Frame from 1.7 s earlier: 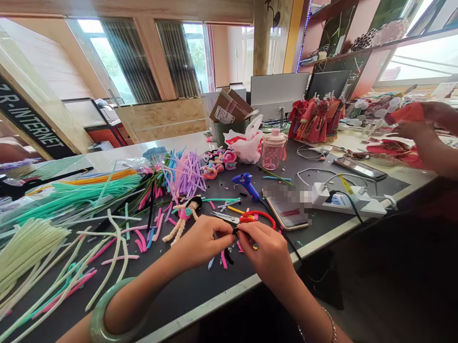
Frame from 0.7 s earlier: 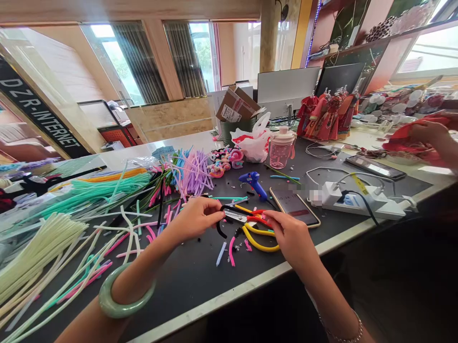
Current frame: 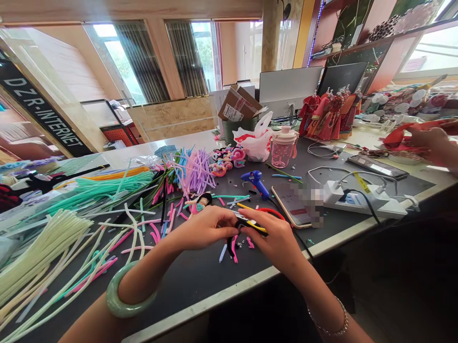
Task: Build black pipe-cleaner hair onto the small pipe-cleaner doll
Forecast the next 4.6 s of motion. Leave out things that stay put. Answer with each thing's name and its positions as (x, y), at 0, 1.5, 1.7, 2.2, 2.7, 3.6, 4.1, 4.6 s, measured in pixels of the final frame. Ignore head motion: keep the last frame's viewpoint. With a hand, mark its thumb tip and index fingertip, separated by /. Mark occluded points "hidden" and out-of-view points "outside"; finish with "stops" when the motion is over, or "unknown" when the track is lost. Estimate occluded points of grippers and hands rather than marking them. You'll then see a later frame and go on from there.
black pipe cleaner piece: (237, 225) (249, 223) (248, 225) (247, 215) (248, 219) (252, 220) (257, 222) (254, 226)
scissors with red and yellow handles: (248, 221) (262, 230) stops
left hand: (241, 232)/(231, 239) (243, 222)/(241, 224) (246, 221)/(242, 219) (247, 217)/(241, 213) (247, 216)/(241, 212) (253, 234)/(248, 213) (257, 223)/(246, 219) (257, 223)/(251, 219)
right hand: (245, 226)/(235, 214) (252, 217)/(251, 223) (251, 217)/(252, 220) (244, 229)/(247, 222) (244, 238)/(246, 225) (251, 233)/(248, 224) (256, 220)/(258, 205) (255, 222)/(249, 221)

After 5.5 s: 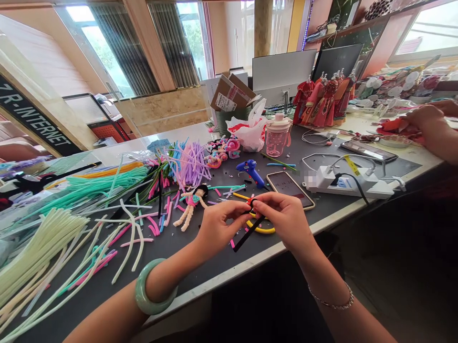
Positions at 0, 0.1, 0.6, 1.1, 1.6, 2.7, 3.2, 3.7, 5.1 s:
black pipe cleaner piece: (252, 210) (252, 210) (249, 205) (250, 203) (252, 207) (243, 208) (242, 208) (240, 211) (175, 175)
scissors with red and yellow handles: (256, 214) (256, 214) (256, 214) (256, 214) (256, 214) (256, 214) (256, 214) (256, 214) (245, 208)
left hand: (253, 216)/(253, 211) (254, 217)/(254, 212) (247, 209)/(246, 208) (248, 212)/(245, 211) (248, 208)/(241, 206) (254, 215)/(243, 221) (247, 212)/(242, 218) (255, 219)/(244, 225) (192, 177)/(184, 179)
right hand: (251, 202)/(251, 207) (249, 203)/(251, 207) (249, 212)/(248, 195) (253, 201)/(254, 198) (253, 204)/(247, 201) (250, 214)/(242, 217) (251, 213)/(245, 215) (248, 213)/(241, 220) (265, 214)/(266, 212)

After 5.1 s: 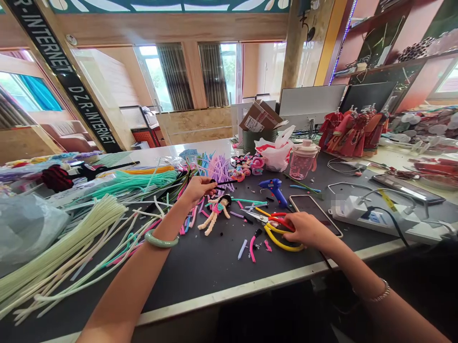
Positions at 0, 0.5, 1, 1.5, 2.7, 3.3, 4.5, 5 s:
black pipe cleaner piece: (210, 181) (224, 177) (233, 186) (229, 187) (252, 198) (259, 201) (268, 211) (272, 216)
scissors with red and yellow handles: (269, 222) (279, 214) (267, 209) (267, 209) (269, 226) stops
left hand: (223, 185)/(216, 186) (226, 180)/(218, 181) (240, 185)/(232, 187) (235, 184)/(228, 187) (257, 207)/(251, 192) (264, 203)/(255, 204) (271, 218)/(264, 215) (277, 226)/(268, 222)
right hand: (288, 234)/(288, 231) (267, 227)/(274, 221) (255, 217)/(265, 221) (254, 212)/(272, 226) (254, 206)/(256, 208) (262, 209)/(262, 210) (276, 218)/(274, 212) (275, 223)/(275, 217)

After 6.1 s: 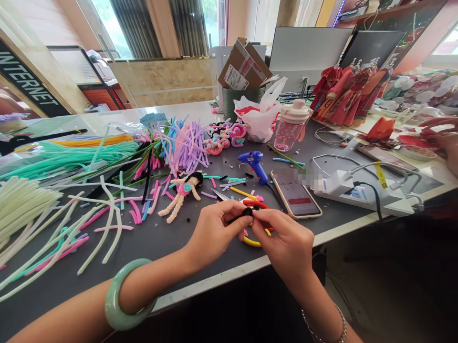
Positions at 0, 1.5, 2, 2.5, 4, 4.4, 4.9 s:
black pipe cleaner piece: (248, 213) (244, 223) (241, 221) (243, 220) (241, 209) (243, 210) (247, 220)
left hand: (256, 219)/(254, 218) (250, 219)/(246, 230) (249, 217)/(245, 229) (248, 212)/(246, 224) (245, 210)/(243, 224) (246, 213)/(247, 225) (247, 221)/(251, 232)
right hand: (257, 216)/(248, 219) (251, 232)/(249, 231) unknown

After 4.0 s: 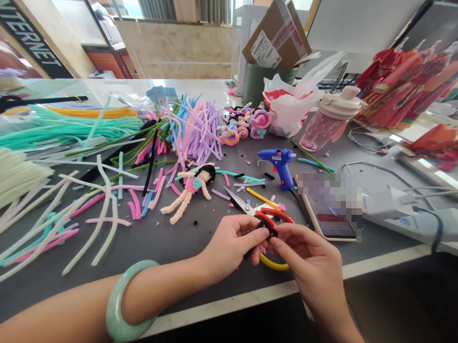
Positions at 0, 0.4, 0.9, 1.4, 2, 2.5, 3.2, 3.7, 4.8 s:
black pipe cleaner piece: (267, 225) (269, 226) (272, 240) (264, 240) (267, 247) (269, 252) (268, 224) (274, 234) (287, 262)
left hand: (275, 230)/(269, 245) (276, 235)/(274, 247) (274, 243)/(276, 255) (286, 252)/(274, 255) (291, 266)/(271, 262) (289, 269)/(270, 260) (283, 245)/(269, 244) (281, 257)/(270, 256) (297, 284)/(275, 277)
right hand: (270, 240)/(271, 231) (274, 239)/(273, 230) (276, 237)/(272, 239) (274, 242)/(275, 249) (274, 244)/(272, 255) (274, 252)/(279, 265) (280, 233)/(278, 243) (277, 245)/(276, 246) (285, 276)/(279, 285)

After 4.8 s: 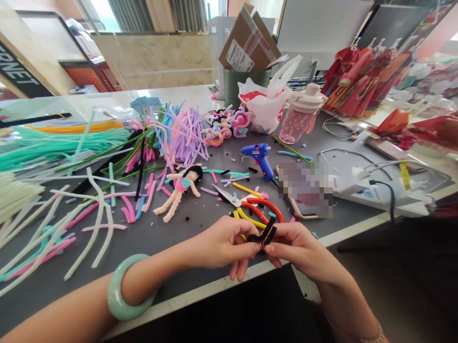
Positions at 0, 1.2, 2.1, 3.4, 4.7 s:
black pipe cleaner piece: (264, 237) (259, 219) (258, 218) (263, 228) (259, 224)
left hand: (271, 251)/(256, 252) (262, 224)/(250, 229) (261, 227)/(253, 233) (266, 238)/(254, 244) (265, 235)/(255, 224)
right hand: (261, 247)/(260, 257) (256, 226)/(256, 234) (256, 224)/(255, 231) (258, 238)/(260, 231) (261, 235)/(262, 230)

